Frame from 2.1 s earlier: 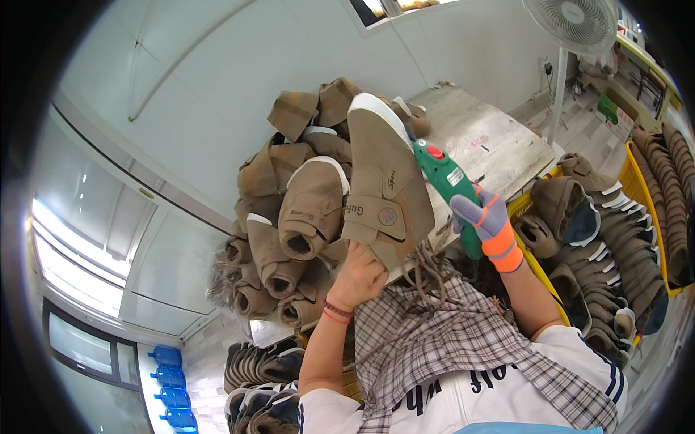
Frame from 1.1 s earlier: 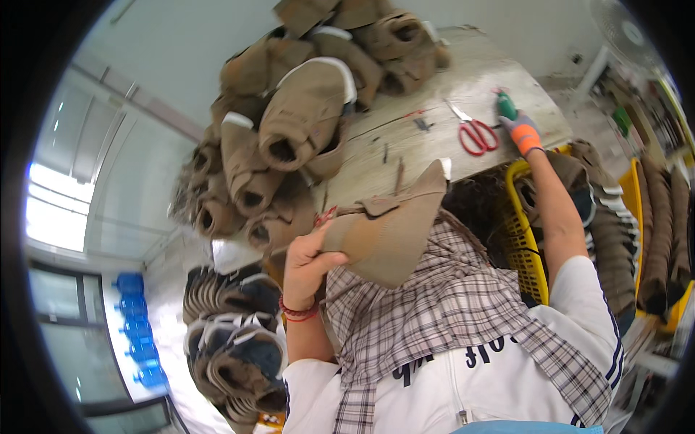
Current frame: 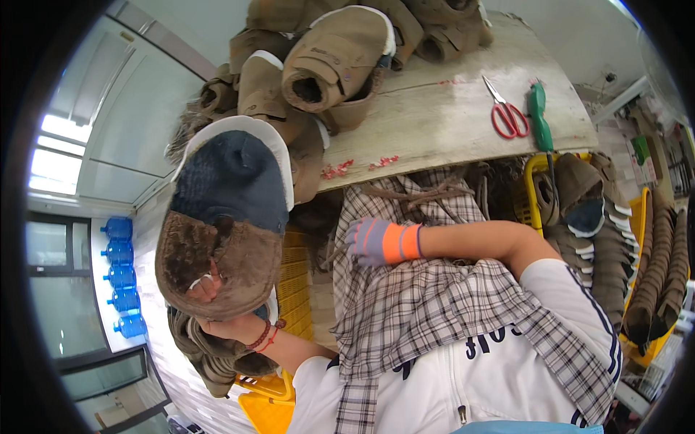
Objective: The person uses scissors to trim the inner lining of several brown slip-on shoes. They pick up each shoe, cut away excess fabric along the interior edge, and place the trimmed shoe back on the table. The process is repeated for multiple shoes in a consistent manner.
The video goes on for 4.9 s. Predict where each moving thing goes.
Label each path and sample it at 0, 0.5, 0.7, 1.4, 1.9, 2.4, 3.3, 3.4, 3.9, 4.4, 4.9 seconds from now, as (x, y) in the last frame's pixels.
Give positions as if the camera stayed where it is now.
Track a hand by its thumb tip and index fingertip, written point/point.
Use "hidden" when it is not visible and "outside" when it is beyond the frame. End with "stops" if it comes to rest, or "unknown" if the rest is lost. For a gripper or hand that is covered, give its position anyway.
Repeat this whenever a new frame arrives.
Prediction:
red-handled scissors: (504, 109) (504, 109) (504, 109) (500, 105) (465, 144) (381, 213) (373, 237) (372, 238) (377, 238) (411, 208) (521, 102)
brown fur-lined shoe upper: (226, 222) (261, 198) (310, 187) (378, 222) (376, 233) (372, 240) (368, 244) (368, 243) (371, 241) (375, 231) (450, 112)
brown fabric scrap strips: (418, 197) (485, 191) hidden hidden hidden hidden hidden hidden hidden hidden hidden
left hand: (194, 298)/(201, 299) (211, 274)/(214, 273) (235, 241)/(239, 233) (313, 233)/(325, 221) (314, 260)/(326, 244) (316, 263)/(327, 247) (321, 271)/(323, 253) (321, 270)/(323, 253) (322, 268)/(323, 250) (319, 263)/(320, 239) (425, 159)/(435, 152)
right hand: (359, 261)/(354, 252) (491, 195)/(493, 192) (502, 195)/(505, 195) (505, 117)/(508, 105) (469, 154)/(472, 142) (404, 219)/(397, 200) (394, 242)/(400, 232) (394, 242)/(399, 233) (401, 245)/(401, 235) (425, 225)/(428, 199) (491, 112)/(501, 98)

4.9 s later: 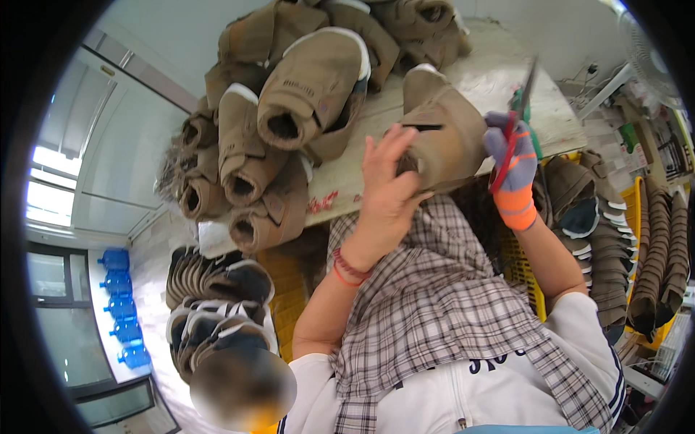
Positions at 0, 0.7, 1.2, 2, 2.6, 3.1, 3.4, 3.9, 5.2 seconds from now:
red-handled scissors: (515, 122) (542, 147) (519, 148) (505, 119) (516, 113) (512, 108) (511, 109) (502, 136) (403, 242)
brown fur-lined shoe upper: (440, 132) (463, 110) stops
brown fur-lined shoe upper: (309, 87) (322, 81) (230, 85) (371, 232) (386, 249) (387, 249) (387, 250) (387, 250) (370, 257)
left hand: (416, 188)/(426, 180) (308, 145)/(291, 132) (172, 155)/(176, 143) (289, 236)/(302, 236) (317, 242)/(332, 240) (317, 241)/(333, 238) (318, 242)/(333, 239) (316, 240)/(331, 237) (307, 274)/(322, 268)
right hand: (483, 133)/(493, 116) (525, 140)/(528, 138) (497, 152)/(515, 143) (510, 134)/(518, 121) (515, 129)/(527, 114) (510, 125)/(531, 115) (506, 127)/(533, 120) (501, 149)/(512, 133) (413, 250)/(418, 236)

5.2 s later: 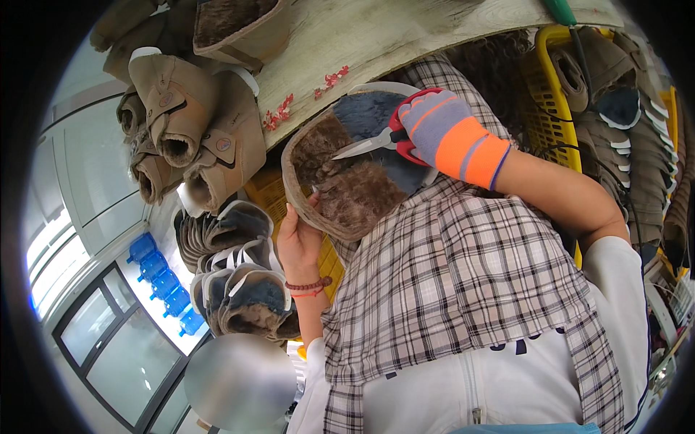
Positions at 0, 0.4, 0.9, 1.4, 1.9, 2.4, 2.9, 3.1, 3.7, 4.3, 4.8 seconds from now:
red-handled scissors: (389, 138) (389, 157) (453, 124) (486, 109) (493, 95) (491, 96) (488, 95) (495, 96) (466, 84) (445, 80) outside
brown fur-lined shoe upper: (356, 163) (358, 171) (364, 173) (349, 193) (296, 140) outside outside stops
brown fur-lined shoe upper: (241, 27) (241, 27) (241, 27) (241, 27) (241, 27) (241, 27) (241, 27) (241, 27) (246, 16) (287, 56) (291, 25)
left hand: (286, 207)/(303, 191) (292, 213)/(302, 199) (350, 240)/(323, 224) (368, 276)/(361, 267) (298, 284)/(291, 278) outside unknown
right hand: (405, 145)/(408, 126) (411, 160)/(411, 137) (461, 129)/(459, 113) (498, 119)/(499, 103) (497, 111)/(503, 97) (494, 110)/(502, 98) (495, 111)/(499, 97) (499, 111)/(504, 95) (462, 105)/(449, 104) (454, 119)/(425, 121) (342, 16)/outside

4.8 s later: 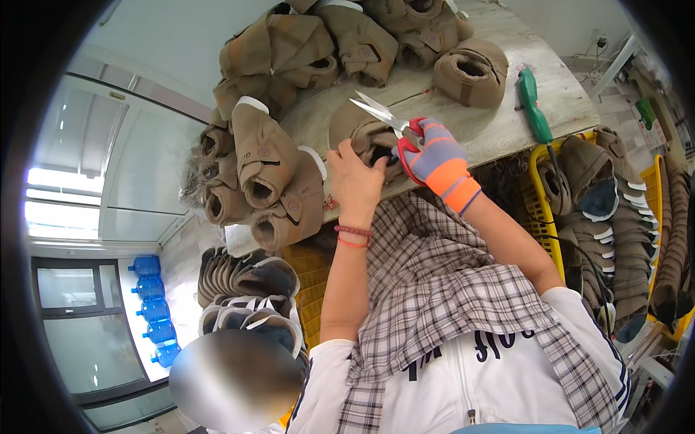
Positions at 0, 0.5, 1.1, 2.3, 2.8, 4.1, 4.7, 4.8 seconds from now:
red-handled scissors: (397, 126) (378, 109) (464, 148) hidden (484, 162) (502, 156) (487, 160) (473, 160)
brown fur-lined shoe upper: (364, 136) (367, 149) (402, 156) (430, 153) (394, 98) (475, 69) stops
brown fur-lined shoe upper: (263, 154) (263, 154) (263, 154) (263, 154) (263, 154) (259, 151) (261, 135) (302, 141)
left hand: (377, 162)/(346, 141) (349, 157)/(349, 147) (352, 159)/(349, 153) (375, 168)/(374, 161) (361, 133)/(361, 117) (252, 201)/(235, 178) (230, 176)/(219, 162) (242, 177)/(237, 166)
right hand: (400, 141)/(415, 127) (385, 127)/(397, 115) (442, 150)/(456, 133) (417, 169)/(417, 139) (472, 170)/(486, 163) (496, 159)/(497, 148) (470, 165)/(476, 154) (458, 176)/(469, 158)

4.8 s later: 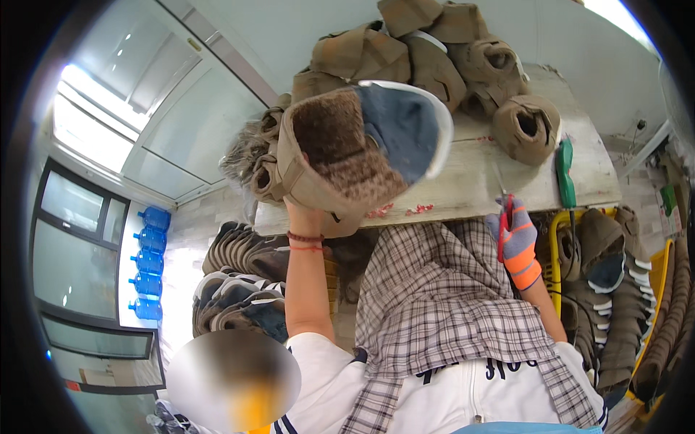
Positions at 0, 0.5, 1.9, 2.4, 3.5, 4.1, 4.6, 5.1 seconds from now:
red-handled scissors: (506, 206) (438, 221) (503, 222) (490, 214) hidden hidden hidden (481, 219)
brown fur-lined shoe upper: (362, 149) (395, 210) (446, 209) (446, 202) (475, 193) (478, 195) (477, 189) (538, 103)
left hand: (301, 162)/(299, 150) (341, 199)/(357, 196) (441, 228)/(427, 187) (417, 211)/(408, 175) (429, 201)/(415, 162) (437, 202)/(422, 167) (435, 198)/(424, 160) (523, 109)/(539, 85)
right hand: (490, 217)/(503, 204) (455, 229)/(461, 211) (492, 222)/(485, 227) (479, 214)/(476, 217) (468, 214)/(477, 190) (501, 207)/(495, 185) (479, 220)/(489, 201) (478, 228)/(490, 219)

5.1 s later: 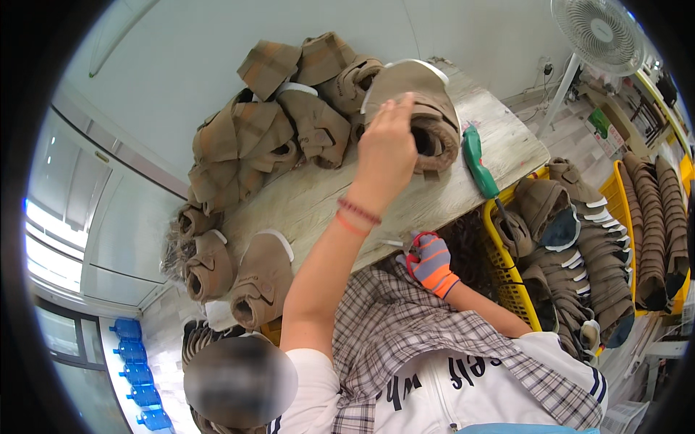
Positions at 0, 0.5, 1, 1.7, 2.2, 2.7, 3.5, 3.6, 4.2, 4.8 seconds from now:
red-handled scissors: (407, 246) (406, 254) (409, 257) (419, 235) (406, 243) (404, 276) (413, 270) (413, 270) (420, 266) (424, 261)
brown fur-lined shoe upper: (415, 117) (434, 130) (437, 133) (436, 124) stops
brown fur-lined shoe upper: (261, 280) (261, 280) (261, 280) (261, 280) (289, 266) (333, 244) (358, 263) (358, 263) (343, 221) (345, 155)
left hand: (398, 132)/(408, 99) (401, 120)/(437, 105) (426, 112)/(447, 106) (243, 323)/(231, 315) (254, 285)/(253, 273) (298, 260)/(296, 250) (316, 274)/(314, 260) (316, 274)/(314, 260) (300, 240)/(299, 225) (283, 178)/(283, 158)
right hand: (407, 255)/(416, 242) (403, 261)/(412, 241) (402, 264)/(412, 246) (412, 246)/(419, 232) (403, 254)/(406, 244) (396, 280)/(395, 278) (366, 270)/(359, 273) (366, 270)/(359, 273) (416, 274)/(406, 279) (419, 268)/(415, 272)

